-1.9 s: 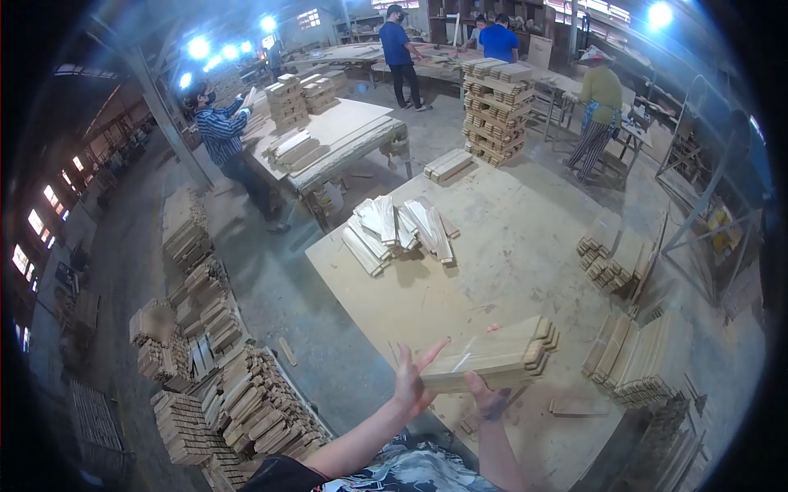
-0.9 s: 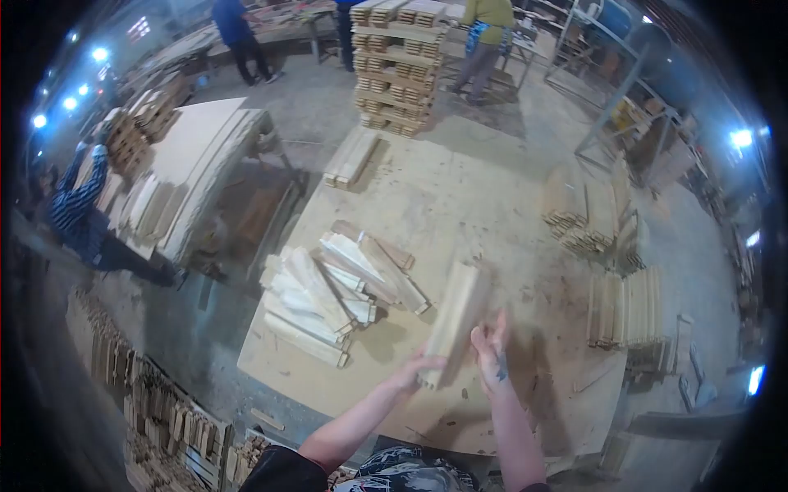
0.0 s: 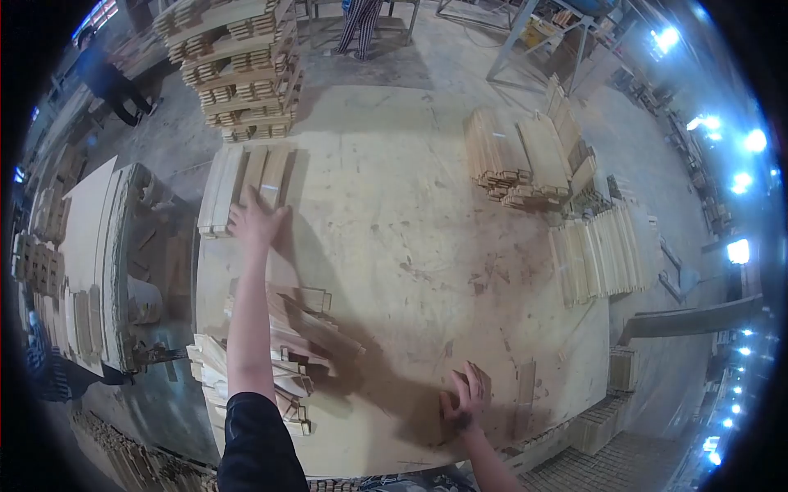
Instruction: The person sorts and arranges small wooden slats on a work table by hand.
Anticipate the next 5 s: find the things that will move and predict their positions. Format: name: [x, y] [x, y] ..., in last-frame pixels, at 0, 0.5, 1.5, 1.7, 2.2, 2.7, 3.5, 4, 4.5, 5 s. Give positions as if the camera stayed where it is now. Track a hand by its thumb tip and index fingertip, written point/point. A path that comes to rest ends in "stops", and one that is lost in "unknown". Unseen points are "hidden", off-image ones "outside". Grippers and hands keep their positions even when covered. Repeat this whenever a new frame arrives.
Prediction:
tan wooden slat: [526, 396] [526, 396] [526, 396] [526, 396] [526, 383] [533, 382] [536, 398] [526, 405] [553, 373] [577, 362]
pale wooden slat: hidden hidden [586, 336] [586, 336] [595, 337] [568, 370] [563, 398] [555, 411] [575, 378] [589, 359]
left hand: [281, 212]/[246, 186] [280, 181]/[242, 167] [334, 242]/[296, 205] [411, 342]/[388, 313] [537, 416]/[526, 398] [545, 404]/[537, 400] [544, 428]/[540, 417] [531, 443]/[530, 430] [560, 397]/[557, 392] [572, 309]/[563, 293]
right hand: [444, 394]/[455, 373] [443, 394]/[453, 373] [495, 400]/[506, 384] [550, 393]/[560, 383] [575, 345]/[597, 324] [562, 394]/[563, 377] [563, 419]/[557, 403] [553, 436]/[550, 418] [574, 394]/[573, 383] [612, 347]/[615, 335]

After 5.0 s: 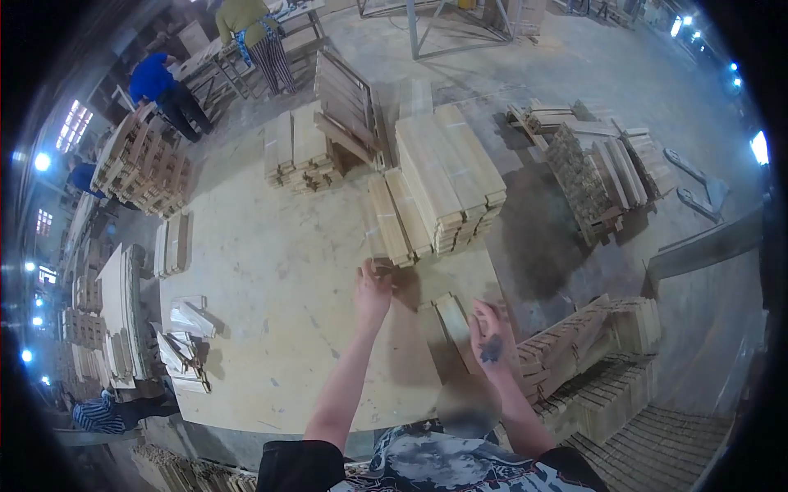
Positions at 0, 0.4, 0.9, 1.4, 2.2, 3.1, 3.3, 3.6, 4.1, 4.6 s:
thin stack of wooden slats: [376, 230] [364, 224] [368, 217] [365, 208] [304, 344] [273, 409] [300, 413] stops
stack of pale wooden slats: [389, 219] [389, 219] [383, 215] [380, 209] [318, 343] [314, 408] [309, 400] [312, 389] [274, 381] [276, 387]
stack of tan wooden slats: [409, 213] [409, 213] [397, 217] [399, 211] [328, 350] [334, 405] [308, 419] [319, 407] [371, 403] [369, 410]
left hand: [390, 275]/[369, 260] [376, 270]/[353, 249] [373, 239]/[374, 243] [373, 241]/[370, 243] [302, 381]/[298, 376] [255, 438]/[251, 434] [296, 439]/[278, 426] [317, 430]/[284, 408] [275, 424]/[250, 404] [274, 424]/[255, 407]
right hand: [472, 318]/[477, 301] [420, 274]/[425, 256] [408, 283]/[431, 255] [396, 252]/[415, 236] [341, 393]/[348, 375] [349, 441]/[364, 427] [321, 448]/[325, 428] [334, 440]/[336, 412] [379, 427]/[388, 413] [322, 435]/[328, 414]

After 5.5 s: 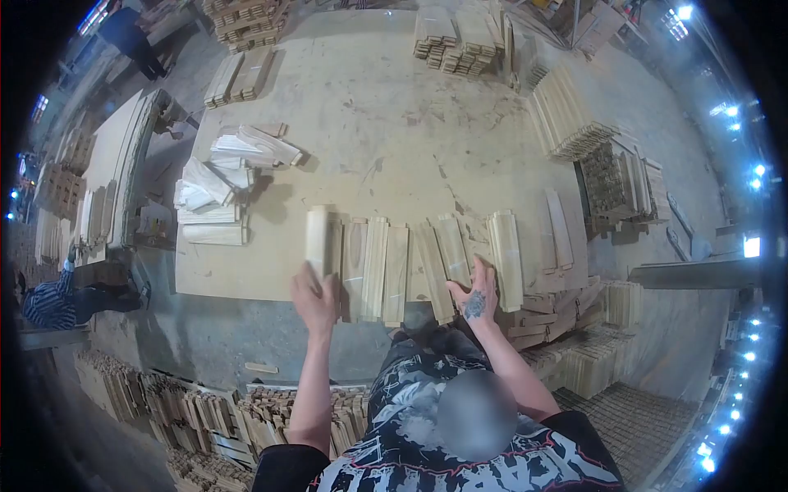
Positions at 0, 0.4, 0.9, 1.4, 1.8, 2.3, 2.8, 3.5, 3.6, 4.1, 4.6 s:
stack of pale wooden slats: [318, 250] [320, 263] [319, 271] stops
stack of tan wooden slats: [506, 262] [506, 262] [506, 262] [508, 257] [520, 257] [550, 253] [579, 246] [578, 247] [566, 246] [590, 244] [587, 245]
left hand: [329, 278]/[306, 264] [324, 295]/[315, 283] [405, 342]/[396, 345] [445, 345]/[439, 343] [482, 296]/[476, 296] [506, 278]/[501, 257] [536, 280]/[536, 256] [527, 279]/[527, 263] [515, 278]/[515, 262] [535, 262]/[522, 237] [521, 270]/[515, 249]
right hand: [452, 284]/[477, 257] [450, 288]/[466, 265] [441, 302]/[451, 273] [501, 290]/[517, 273] [511, 282]/[533, 268] [535, 282]/[551, 267] [555, 275]/[566, 265] [547, 277]/[557, 265] [537, 277]/[547, 262] [551, 278]/[563, 261] [541, 278]/[552, 256]

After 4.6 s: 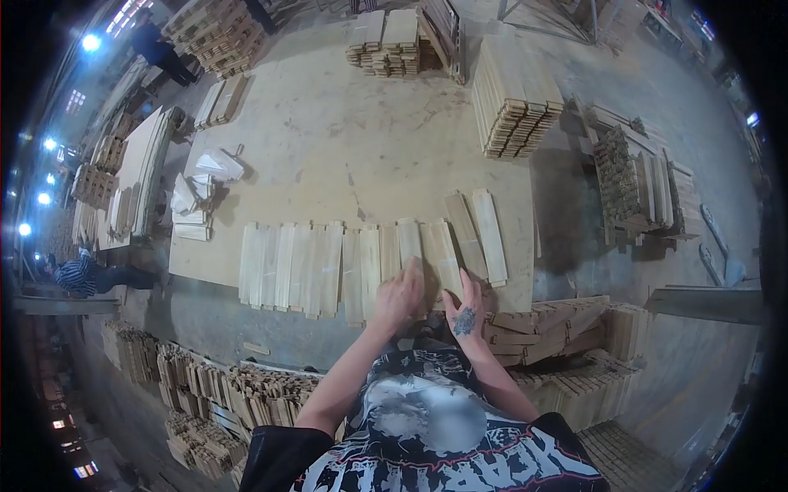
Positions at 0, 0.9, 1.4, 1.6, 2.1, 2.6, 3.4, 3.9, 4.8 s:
tan wooden slat: [465, 234] [465, 234] [467, 234] [457, 245] [431, 263] stops
pale wooden slat: [490, 236] [490, 236] [489, 232] [473, 244] [453, 268] [460, 265] [456, 265] [456, 265] hidden
stack of tan wooden slats: [445, 261] [409, 271] [402, 276] [402, 276] [402, 276] hidden hidden hidden hidden
yellowish wooden slat: hidden [364, 274] [364, 274] [364, 274] [364, 274] [364, 274] [489, 258] [471, 257] [461, 259]
left hand: [418, 283]/[411, 259] [365, 326]/[370, 334] [398, 321]/[402, 333] [393, 314]/[397, 327] [445, 320]/[449, 332] [364, 317]/[370, 328] [390, 333]/[397, 342] [385, 318]/[392, 328] [288, 309]/[297, 312]
right hand: [445, 294]/[463, 271] [423, 299]/[435, 274] [475, 265]/[501, 236] [456, 283]/[482, 250] [464, 286]/[472, 269] [470, 284]/[476, 265] [490, 277]/[498, 257] [473, 280]/[484, 256] [474, 268]/[478, 257]

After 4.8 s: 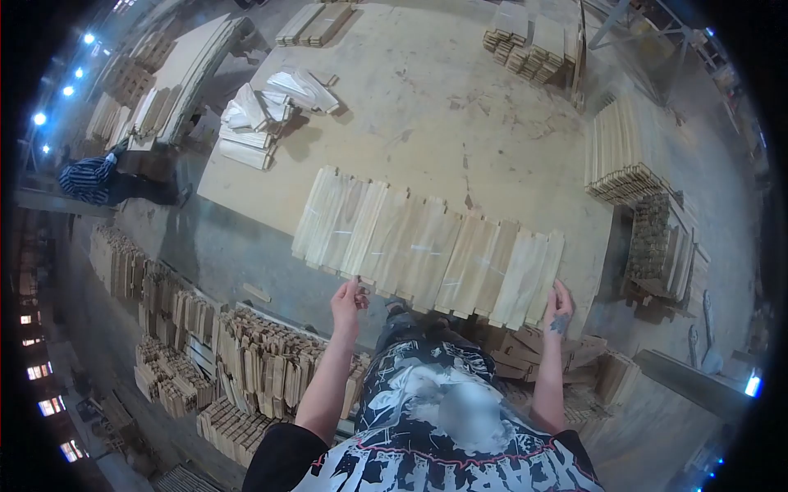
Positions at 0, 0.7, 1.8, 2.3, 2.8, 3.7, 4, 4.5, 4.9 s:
stack of pale wooden slats: [311, 214] [311, 214] [286, 204] [308, 206] hidden hidden hidden hidden hidden
yellowish wooden slat: [544, 278] [527, 273] hidden hidden hidden hidden hidden hidden hidden
left hand: [354, 278]/[362, 283] [378, 286]/[378, 293] [278, 237]/[268, 228] [296, 246]/[284, 231] [485, 336]/[486, 316] [450, 334]/[449, 324] [457, 329]/[453, 320] [463, 308]/[461, 320] [457, 314]/[467, 328]
right hand: [552, 290]/[557, 280] [527, 289]/[539, 278] [516, 291]/[529, 278] [456, 283]/[460, 266] [536, 300]/[548, 288] [527, 327]/[560, 296] [508, 334]/[548, 293] [504, 330]/[535, 292] [475, 309]/[476, 287]

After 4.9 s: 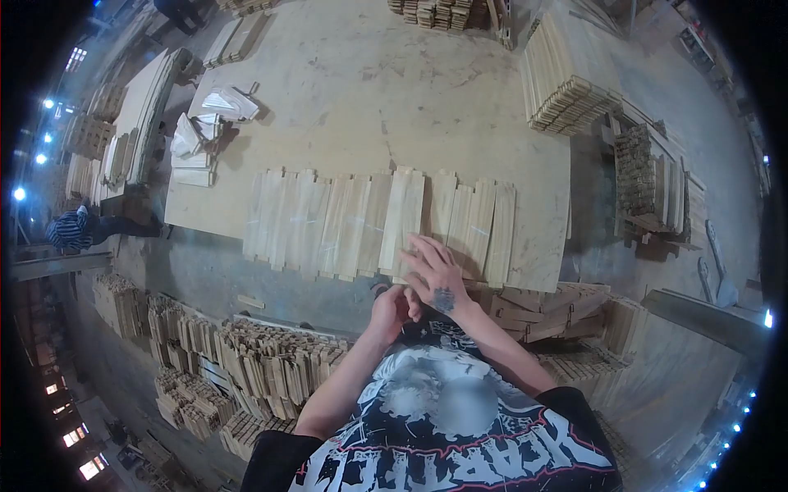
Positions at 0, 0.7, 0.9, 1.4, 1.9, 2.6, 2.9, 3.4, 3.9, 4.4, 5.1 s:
tan wooden slat: [374, 225] [374, 225] [374, 225] [374, 225] [374, 225] [374, 225] [367, 228] [363, 233] [358, 234] [345, 238] hidden
bunch of tan wooden slats: hidden hidden hidden hidden [321, 223] [321, 223] [307, 226] [304, 228] [303, 228] [304, 229] [300, 221]
left hand: [400, 283]/[412, 297] [411, 276]/[420, 286] [397, 281]/[406, 290] [356, 292]/[353, 285] [293, 291]/[297, 288] [235, 240]/[238, 237] [231, 244]/[235, 246] [233, 244]/[239, 249] [238, 246]/[245, 252] [256, 252]/[263, 252] [274, 259]/[254, 240]
right hand: [411, 275]/[404, 252] [432, 250]/[430, 225] [486, 249]/[504, 224] [429, 285]/[435, 259] [361, 279]/[365, 243] [353, 257]/[374, 238] [354, 269]/[370, 256] [341, 270]/[349, 268] [327, 264]/[335, 264] [301, 269]/[313, 268] [287, 272]/[297, 268]

